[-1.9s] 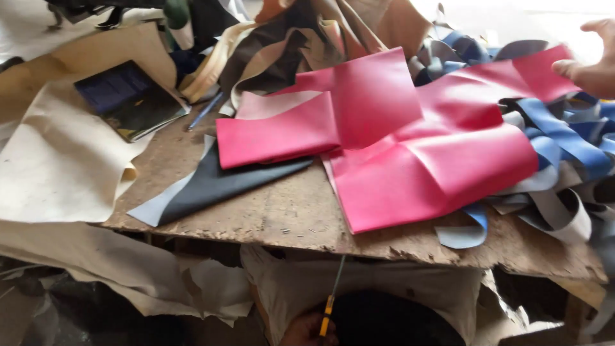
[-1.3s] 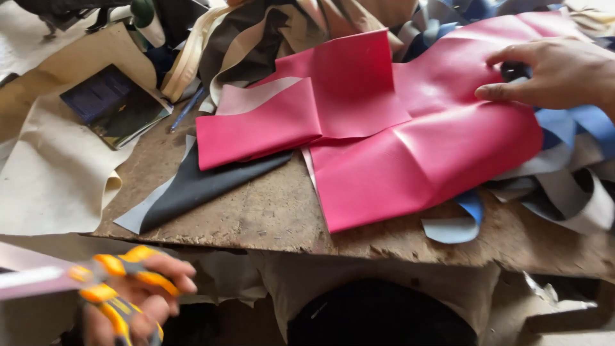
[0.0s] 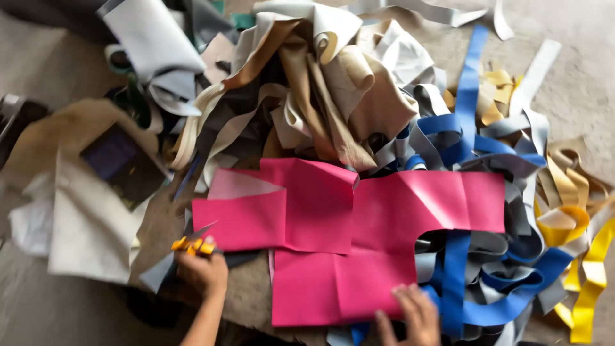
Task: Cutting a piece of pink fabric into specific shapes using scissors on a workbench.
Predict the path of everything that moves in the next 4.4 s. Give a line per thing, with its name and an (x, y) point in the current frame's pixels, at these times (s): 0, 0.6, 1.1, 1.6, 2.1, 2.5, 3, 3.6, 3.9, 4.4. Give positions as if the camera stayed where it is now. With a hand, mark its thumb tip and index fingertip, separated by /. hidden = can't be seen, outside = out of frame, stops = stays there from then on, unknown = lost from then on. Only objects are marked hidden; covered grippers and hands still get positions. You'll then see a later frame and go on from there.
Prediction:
yellow and black scissors: (190, 242) (209, 210) (217, 237) (204, 227) outside outside outside outside outside outside
left hand: (206, 240)/(191, 245) (217, 242)/(191, 233) (207, 235)/(184, 234) (205, 231)/(182, 226) (236, 339)/(246, 335) outside outside outside outside outside
right hand: (382, 308)/(398, 289) (370, 314)/(377, 293) (367, 312)/(373, 293) (367, 317)/(373, 295) (365, 312)/(373, 292) outside/(362, 338) outside outside outside (403, 335)/(412, 302)

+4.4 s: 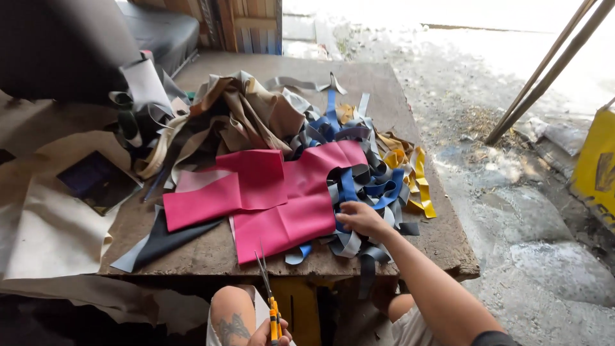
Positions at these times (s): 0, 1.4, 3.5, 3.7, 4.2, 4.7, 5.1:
yellow and black scissors: (273, 305) (256, 311) hidden (224, 223) stops
large pink fabric sheet: (281, 198) (291, 184) (327, 215) (317, 224) (332, 229) (331, 229) (323, 234)
left hand: (276, 317)/(284, 323) (272, 328)/(266, 331) (376, 278)/(363, 275) (385, 314)/(372, 318) (386, 323)/(370, 329) outside outside
right hand: (336, 217)/(339, 208) (387, 157)/(384, 157) (391, 200)/(393, 208) (394, 205)/(394, 206) (416, 198)/(412, 205) (394, 201)/(395, 211) (382, 203)/(379, 206)

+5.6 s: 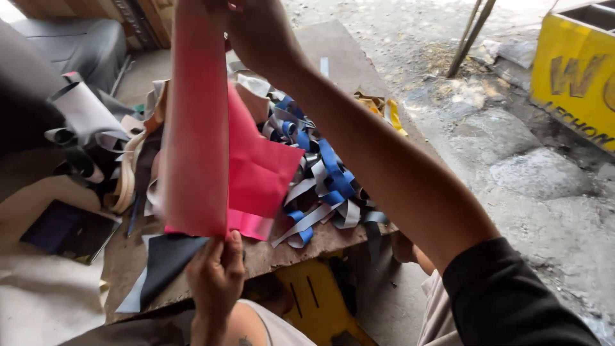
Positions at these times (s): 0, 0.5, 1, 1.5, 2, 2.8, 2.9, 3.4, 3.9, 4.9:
large pink fabric sheet: (221, 144) (289, 199) (312, 217) (315, 215) (312, 215) (313, 208) (313, 208) (314, 210) (323, 211) (335, 204)
left hand: (236, 239)/(235, 250) (340, 258)/(331, 266) (295, 270)/(286, 265) (230, 253)/(216, 259) (235, 249)/(215, 253) (221, 253)/(207, 257) (221, 268)/(214, 271) (225, 307)/(220, 316) outside (237, 247)/(212, 253)
right hand: (218, 20)/(210, 18) (346, 192)/(356, 193) (376, 264)/(375, 237) (376, 233)/(375, 224) (364, 159)/(375, 131) (368, 270)/(374, 266) (370, 267)/(378, 264) (377, 243)/(374, 241) (396, 223)/(397, 219) (387, 234)/(390, 232)

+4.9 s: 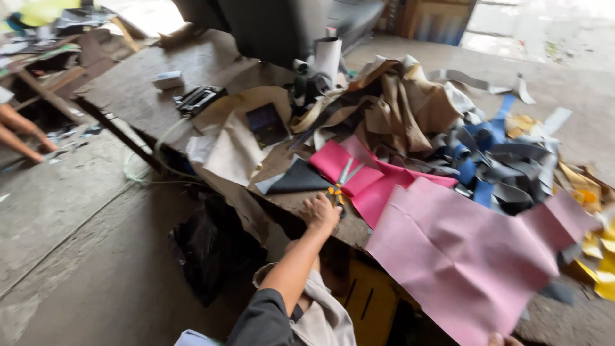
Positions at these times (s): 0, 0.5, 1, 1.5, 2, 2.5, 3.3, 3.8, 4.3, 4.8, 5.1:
yellow and black scissors: (337, 188) (330, 214) (358, 277) outside outside outside outside outside outside outside outside
large pink fabric sheet: (447, 245) (434, 241) (438, 235) (437, 239) (441, 245) (443, 245) (439, 254) (443, 259) (444, 263) stops
left hand: (340, 208)/(321, 199) (324, 229)/(319, 239) unknown
right hand: (482, 317)/(487, 319) (487, 328)/(491, 331) (485, 325)/(487, 328) (466, 336)/(475, 321) outside/(491, 331) outside/(491, 331) outside/(500, 331) outside/(506, 333) outside/(524, 338) outside outside

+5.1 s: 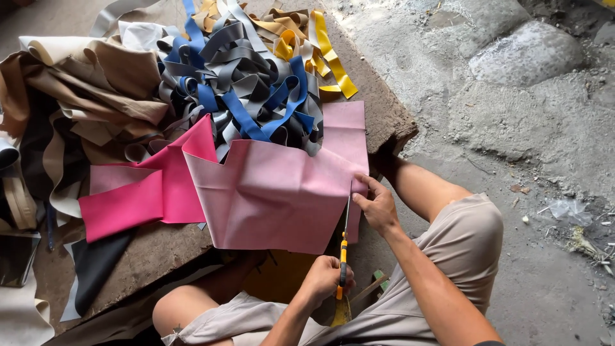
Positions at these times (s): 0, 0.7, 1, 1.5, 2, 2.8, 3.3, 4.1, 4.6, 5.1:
yellow and black scissors: (344, 238) (349, 223) (349, 220) (343, 222) (344, 223) (348, 231) (343, 225) (320, 262) (312, 274) (301, 268)
large pink fabric sheet: (264, 192) (263, 193) (263, 193) (252, 194) (247, 194) (243, 194) (243, 195) (235, 193) (211, 187) (75, 173)
narrow pink fabric strip: hidden hidden hidden hidden hidden hidden (351, 190) (341, 235) (282, 142) (58, 59)
left hand: (351, 277)/(349, 279) (357, 262)/(353, 264) (355, 261)/(351, 261) (351, 262)/(347, 262) (354, 260)/(350, 261) (357, 271)/(353, 268) (353, 262)/(349, 261) (321, 300)/(321, 304) (309, 306)/(308, 302) (301, 301)/(302, 303)
right hand: (353, 196)/(354, 174) (358, 197)/(367, 164) (358, 199)/(367, 163) (351, 200)/(358, 166) (350, 206)/(353, 167) (351, 203)/(356, 166) (343, 210)/(352, 170) (327, 201)/(334, 201) (242, 40)/(251, 52) (161, 138)/(136, 143)

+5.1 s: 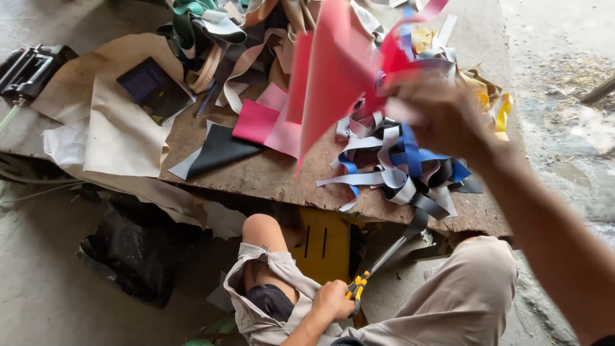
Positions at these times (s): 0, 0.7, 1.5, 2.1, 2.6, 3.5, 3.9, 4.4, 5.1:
yellow and black scissors: (363, 278) (347, 261) (376, 75) (311, 70) (297, 124) (274, 217) (267, 129) (92, 68) (368, 289)
large pink fabric sheet: (327, 86) (324, 134) (357, 152) (343, 165) outside (325, 172) (331, 174) (319, 114) (298, 137)
narrow pink fabric strip: (423, 14) (390, 136) stops
left hand: (346, 305)/(344, 306) (352, 292)/(345, 287) (385, 109)/(343, 88) (309, 96)/(294, 95) unknown
right hand: (404, 108)/(391, 98) (380, 183)/(373, 153) (368, 208)/(356, 177) (391, 265)/(354, 245) (524, 124)/(530, 115) (402, 222)/(384, 207) (418, 203)/(406, 188) (418, 187)/(411, 171) (399, 217)/(399, 181)

